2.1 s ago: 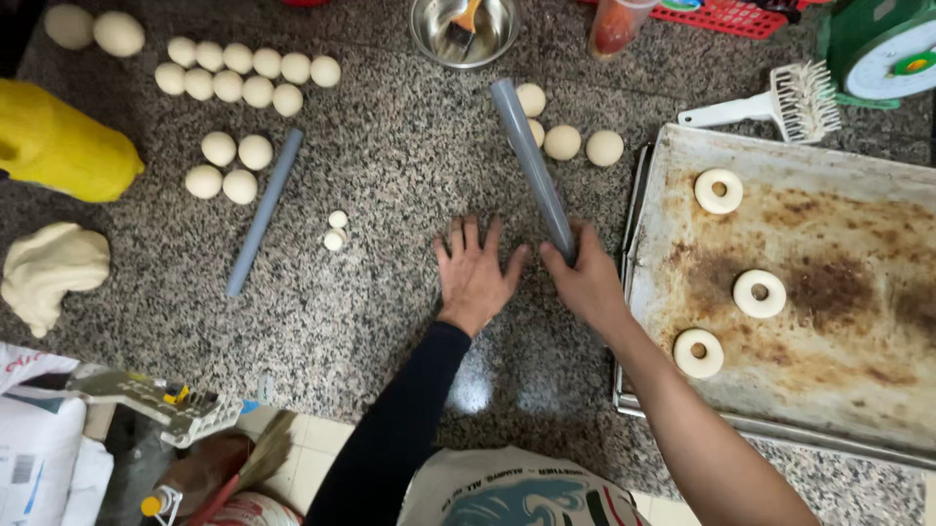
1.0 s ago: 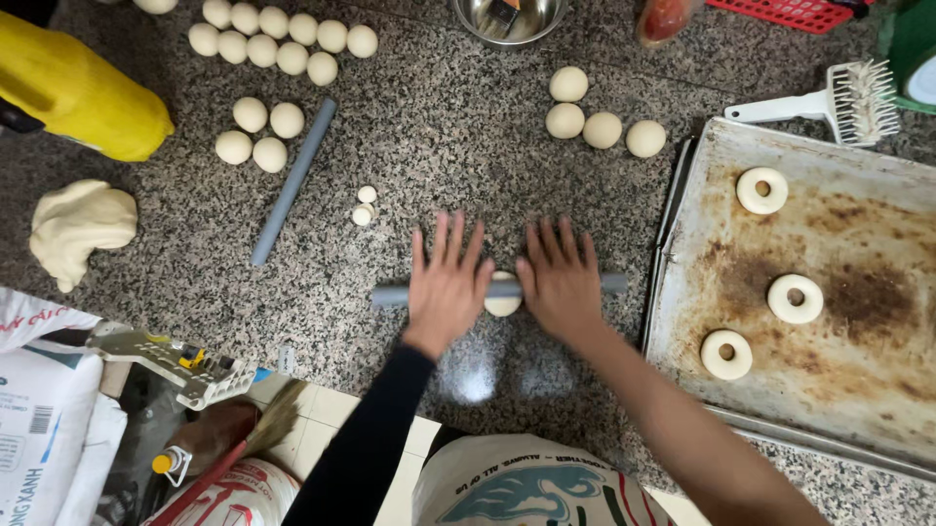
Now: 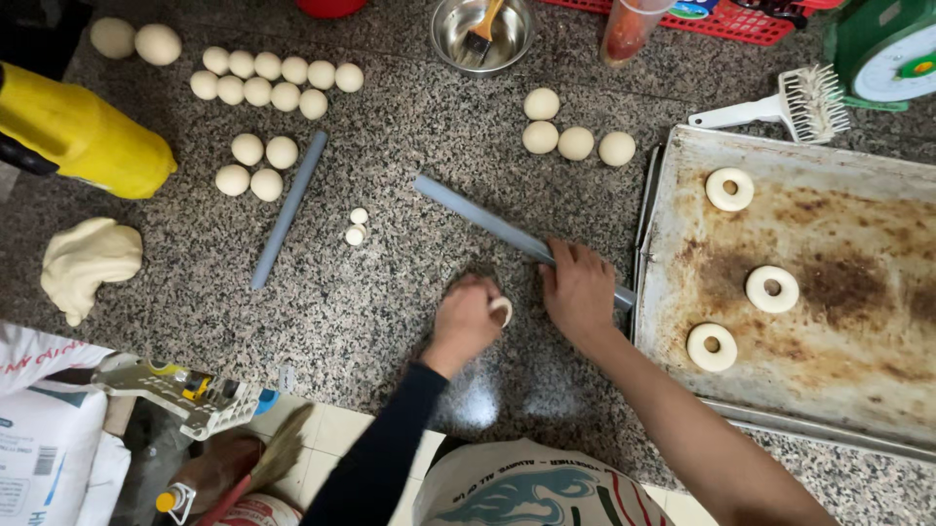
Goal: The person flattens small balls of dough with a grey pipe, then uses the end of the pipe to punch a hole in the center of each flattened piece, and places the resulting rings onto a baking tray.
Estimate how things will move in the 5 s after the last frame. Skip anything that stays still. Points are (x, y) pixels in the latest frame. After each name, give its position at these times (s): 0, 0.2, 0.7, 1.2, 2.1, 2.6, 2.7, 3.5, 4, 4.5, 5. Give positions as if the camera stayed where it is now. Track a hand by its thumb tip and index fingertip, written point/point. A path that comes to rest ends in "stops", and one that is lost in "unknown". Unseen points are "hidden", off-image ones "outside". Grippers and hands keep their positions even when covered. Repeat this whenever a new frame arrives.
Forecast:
grey plastic pipe: (524, 241) (525, 243) (494, 319) (488, 306) (525, 243) (494, 297) (493, 278) (529, 245) (513, 266) (490, 280) (495, 312)
left hand: (501, 310)/(495, 294) (495, 301)/(497, 292) (476, 318)/(464, 286) (477, 299)/(469, 265) (481, 291)/(488, 286) (482, 277)/(466, 242) (477, 239)/(461, 201) (497, 292)/(500, 266) (450, 288)/(439, 263) (474, 246)/(457, 205) (482, 319)/(471, 281)
right hand: (546, 267)/(554, 238) (543, 268)/(555, 242) (517, 316)/(523, 286) (511, 300)/(524, 260) (541, 268)/(552, 246) (516, 277)/(528, 245) (515, 240)/(530, 204) (554, 273)/(563, 248) (533, 285)/(541, 261) (514, 243)/(527, 208) (520, 303)/(522, 273)

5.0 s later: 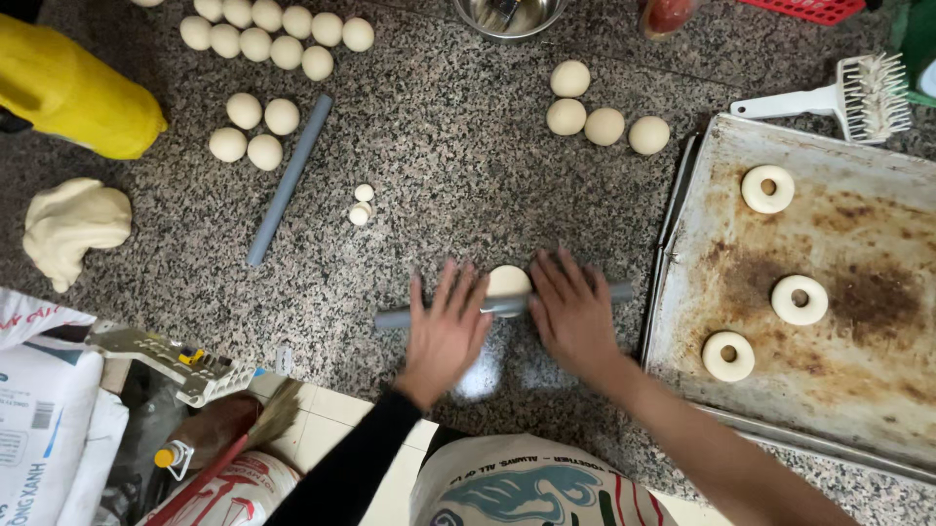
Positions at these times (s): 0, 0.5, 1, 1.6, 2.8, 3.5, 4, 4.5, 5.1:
grey plastic pipe: (505, 305) (502, 319) (504, 319) (461, 309) (501, 291) (540, 273) (514, 311) (638, 172) (544, 247)
tiny round dough cutout: hidden hidden hidden hidden hidden hidden hidden (501, 320) (451, 264)
left hand: (491, 312)/(481, 269) (493, 328)/(484, 284) (492, 337)/(485, 293) (405, 273)/(424, 275) (536, 255)/(516, 298) (608, 232)/(578, 282) (557, 259)/(548, 303) (491, 288)/(491, 286) (436, 271)/(441, 274)
right hand: (532, 299)/(536, 265) (535, 314)/(542, 278) (530, 329)/(542, 286) (406, 301)/(426, 287) (459, 274)/(475, 283) (481, 288)/(495, 294) (481, 296)/(477, 301) (576, 199)/(572, 210) (553, 276)/(553, 234)

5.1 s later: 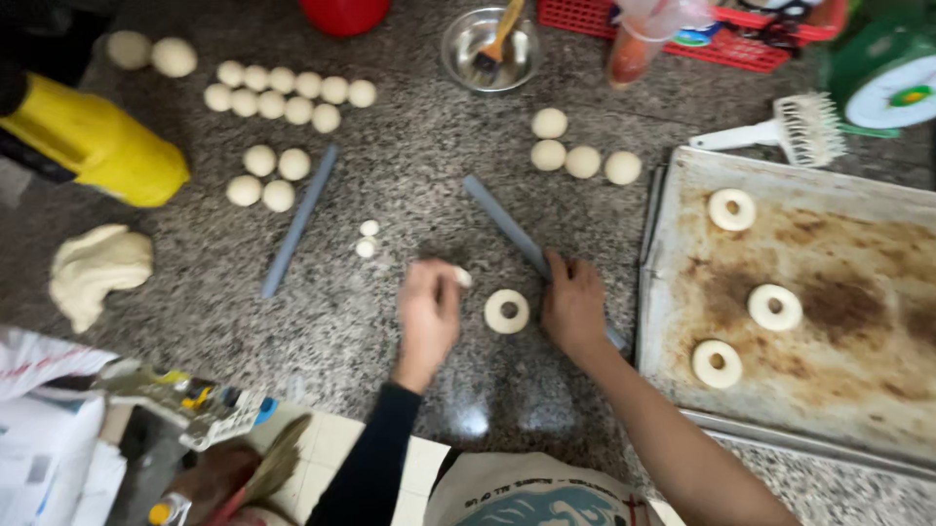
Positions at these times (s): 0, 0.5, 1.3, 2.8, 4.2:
flattened dough piece: (506, 311) (502, 311) (514, 315) (798, 230) (825, 232)
tiny round dough cutout: (462, 276) (377, 261) stops
left hand: (449, 280)/(453, 283) (431, 272)/(433, 263) (508, 325)/(506, 310) (797, 216)/(788, 203) (320, 263)/(295, 243)
right hand: (554, 291)/(552, 252) (522, 303)/(522, 279) (526, 328)/(527, 312) (824, 233)/(829, 209) (461, 238)/(459, 208)

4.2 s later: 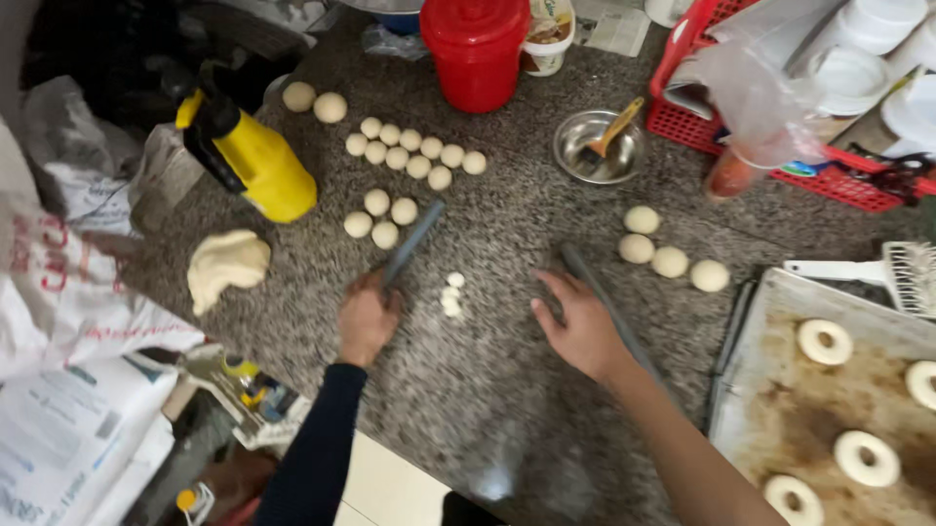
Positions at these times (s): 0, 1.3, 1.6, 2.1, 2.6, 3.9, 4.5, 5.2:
grey plastic pipe: (622, 327) (619, 331) (628, 343) (602, 355) (604, 345) (588, 339) (542, 384) (589, 352)
small dough ball: (474, 162) (493, 191) (474, 254) (499, 362) (529, 361) (563, 406) (541, 397) (555, 402)
left hand: (397, 293)/(380, 270) (500, 194)/(503, 181) (462, 223)/(484, 237) (486, 333)/(505, 343) (540, 367)/(542, 344) (579, 363)/(570, 328) (532, 346)/(520, 306) (553, 398)/(547, 362)
right hand: (536, 303)/(539, 275) (561, 260)/(571, 243) (597, 334)/(618, 303) (596, 383)/(620, 352) (602, 381)/(623, 347) (602, 360)/(615, 347) (565, 358)/(581, 325) (605, 385)/(618, 360)

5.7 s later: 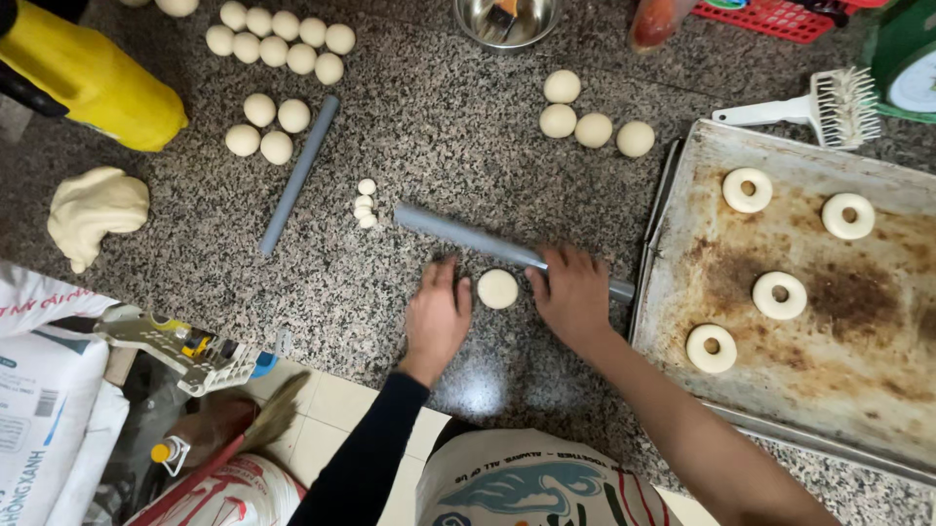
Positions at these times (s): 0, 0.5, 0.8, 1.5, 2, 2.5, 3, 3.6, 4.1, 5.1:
grey plastic pipe: (515, 253) (495, 272) (499, 303) (532, 239) (505, 310) (500, 278) (529, 247) (520, 244) (502, 280) (498, 307)
left hand: (458, 279)/(447, 261) (486, 233)/(468, 195) (483, 300)/(475, 266) (511, 292)/(503, 289) (488, 318)/(479, 285) (485, 241)/(472, 208) (491, 292)/(484, 259) (470, 277)/(464, 259) (493, 251)/(478, 209) (487, 306)/(477, 271)
right hand: (531, 271)/(542, 251) (516, 236)/(533, 201) (519, 296)/(527, 261) (548, 262)/(557, 238) (526, 320)/(527, 295) (522, 244)/(537, 215) (554, 276)/(559, 252) (537, 268)/(548, 246) (530, 246)/(541, 221) (526, 304)/(533, 269)

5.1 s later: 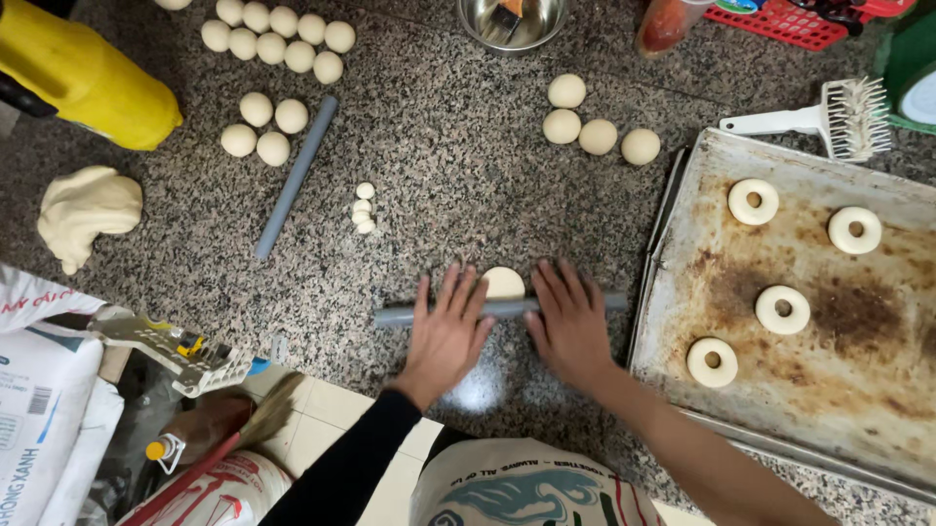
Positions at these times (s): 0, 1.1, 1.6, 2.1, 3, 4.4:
grey plastic pipe: (502, 308) (454, 296) (481, 275) (490, 275) (526, 250) (542, 246)
left hand: (489, 308)/(480, 271) (381, 229)/(404, 263) (516, 224)/(490, 277) (527, 227)/(499, 274) (586, 196)/(566, 242) (474, 275)/(480, 268)
right hand: (529, 306)/(538, 270) (409, 299)/(430, 284) (441, 273)/(469, 284) (455, 264)/(471, 271) (490, 256)/(495, 275) (550, 271)/(551, 231)

